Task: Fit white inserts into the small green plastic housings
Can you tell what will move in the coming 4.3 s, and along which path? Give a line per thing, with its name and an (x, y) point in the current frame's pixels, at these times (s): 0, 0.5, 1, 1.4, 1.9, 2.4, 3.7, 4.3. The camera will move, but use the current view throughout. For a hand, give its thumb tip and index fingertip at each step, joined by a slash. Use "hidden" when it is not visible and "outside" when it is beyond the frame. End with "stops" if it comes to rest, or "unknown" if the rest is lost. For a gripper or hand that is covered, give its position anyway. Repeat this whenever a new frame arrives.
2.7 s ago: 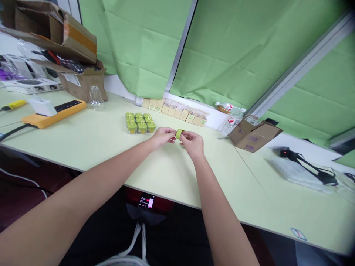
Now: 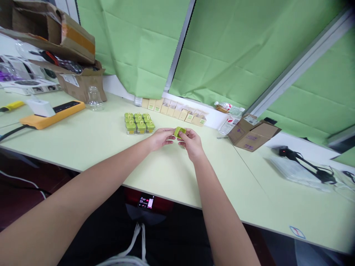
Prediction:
white insert: hidden hidden (182, 134) (180, 134) (179, 132) (178, 129) (177, 129) (181, 131)
left hand: (179, 131)/(179, 132) (173, 126)/(171, 130) (174, 127)/(173, 131) (175, 127)/(173, 131) (173, 127)/(172, 130) (173, 126)/(173, 129) (174, 129)/(174, 130) (176, 127)/(175, 131)
right hand: (179, 132)/(181, 131) (183, 144)/(184, 139) (183, 133)/(187, 132) (179, 133)/(184, 132) (179, 132)/(183, 131) (174, 135)/(179, 126) (175, 135)/(178, 125) (178, 130)/(181, 126)

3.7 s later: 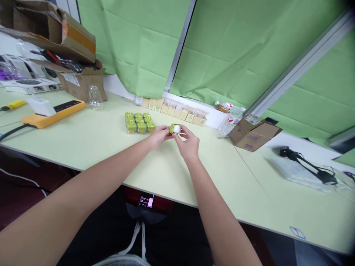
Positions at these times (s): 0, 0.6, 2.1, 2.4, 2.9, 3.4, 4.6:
small green plastic housing: (173, 129) (176, 131) (174, 129) (174, 130) (175, 130) (173, 127) (176, 142)
left hand: (174, 129)/(174, 129) (177, 127)/(176, 131) (176, 128)/(175, 130) (176, 128)/(175, 130) (176, 129)/(176, 131) (175, 128)/(174, 129) (178, 135)/(178, 135)
right hand: (175, 135)/(178, 125) (178, 130)/(181, 126) (180, 128)/(181, 128) (180, 128)/(180, 128) (179, 129)/(181, 128) (182, 128)/(182, 130) (177, 137)/(177, 139)

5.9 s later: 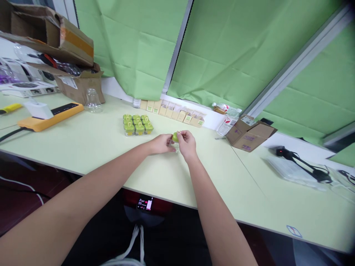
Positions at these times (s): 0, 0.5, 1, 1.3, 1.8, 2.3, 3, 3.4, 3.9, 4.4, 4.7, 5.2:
small green plastic housing: (175, 137) (175, 139) (173, 141) (172, 142) (173, 145) (179, 143) (207, 149) (224, 153) stops
small clear plastic cup: (175, 147) (175, 148) (173, 147) (172, 148) (173, 149) (179, 147) (206, 153) (223, 157) stops
small green plastic housing: (149, 127) (149, 127) (149, 127) (149, 127) (149, 127) (149, 127) hidden hidden (172, 138) (172, 141) (181, 136) (175, 139)
small clear plastic cup: (149, 132) (149, 132) (149, 132) (149, 132) (149, 132) (149, 132) hidden hidden hidden (170, 146) (166, 139) hidden
left hand: (177, 152)/(176, 144) (176, 152)/(175, 143) (175, 152)/(175, 143) (175, 151)/(175, 143) (175, 145)/(176, 142) (173, 141)/(174, 137) (161, 136)/(162, 133) (149, 129)/(154, 125) (168, 136)/(173, 135) (173, 148)/(176, 137) (169, 143)/(170, 133) (162, 138)/(169, 136)
right hand: (178, 133)/(179, 135) (178, 134)/(178, 136) (175, 137)/(175, 138) (173, 139)/(174, 141) (173, 139)/(174, 142) (183, 139)/(182, 140) (229, 148)/(234, 144) (182, 140)/(178, 134) (171, 141)/(170, 136) (174, 137)/(173, 139) (185, 132)/(184, 134) (173, 141)/(177, 138)

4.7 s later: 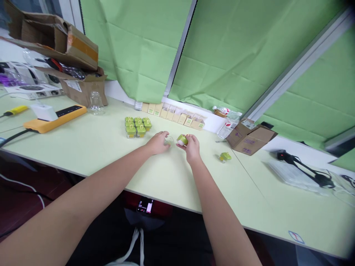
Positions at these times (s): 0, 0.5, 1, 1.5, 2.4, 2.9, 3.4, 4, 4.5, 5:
small green plastic housing: (182, 139) (176, 142) (171, 144) (174, 145) (173, 147) (172, 142) stops
left hand: (170, 146)/(171, 135) (163, 140)/(170, 139) (172, 147)/(180, 139) (174, 148)/(183, 144) (174, 151)/(184, 146) (175, 148)/(181, 141) (174, 146)/(179, 137) stops
right hand: (186, 135)/(185, 137) (174, 143)/(178, 141) (174, 140)/(174, 142) (174, 146)/(175, 144) (177, 146)/(176, 144) (175, 140)/(177, 142) unknown

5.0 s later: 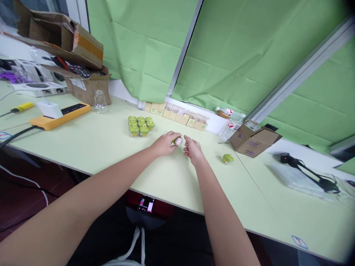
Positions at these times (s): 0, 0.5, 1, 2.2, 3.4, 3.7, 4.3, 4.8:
small green plastic housing: (175, 140) (175, 139) (177, 136) (178, 139) (185, 136) (185, 138) (175, 144) (173, 149)
left hand: (175, 145)/(182, 137) (173, 144)/(181, 136) (180, 141)/(180, 132) (179, 140)/(174, 142) (170, 134)/(169, 135) (173, 135)/(171, 133) (172, 131)/(173, 132) (175, 133)/(175, 134)

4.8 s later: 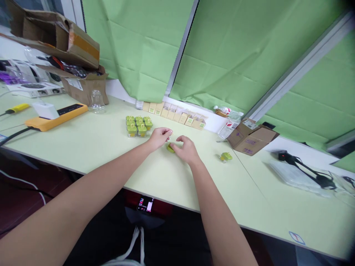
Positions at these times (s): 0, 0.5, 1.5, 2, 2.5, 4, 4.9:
left hand: (173, 132)/(173, 133) (178, 134)/(179, 135) (178, 136)/(177, 135) (196, 152)/(189, 127) (193, 149)/(192, 138) (190, 143)/(181, 138) (180, 134)/(183, 134)
right hand: (172, 145)/(176, 144) (178, 136)/(180, 134) (180, 138)/(178, 136) (183, 134)/(183, 129) (181, 136)/(180, 130) (180, 135)/(185, 127) (182, 136)/(181, 136)

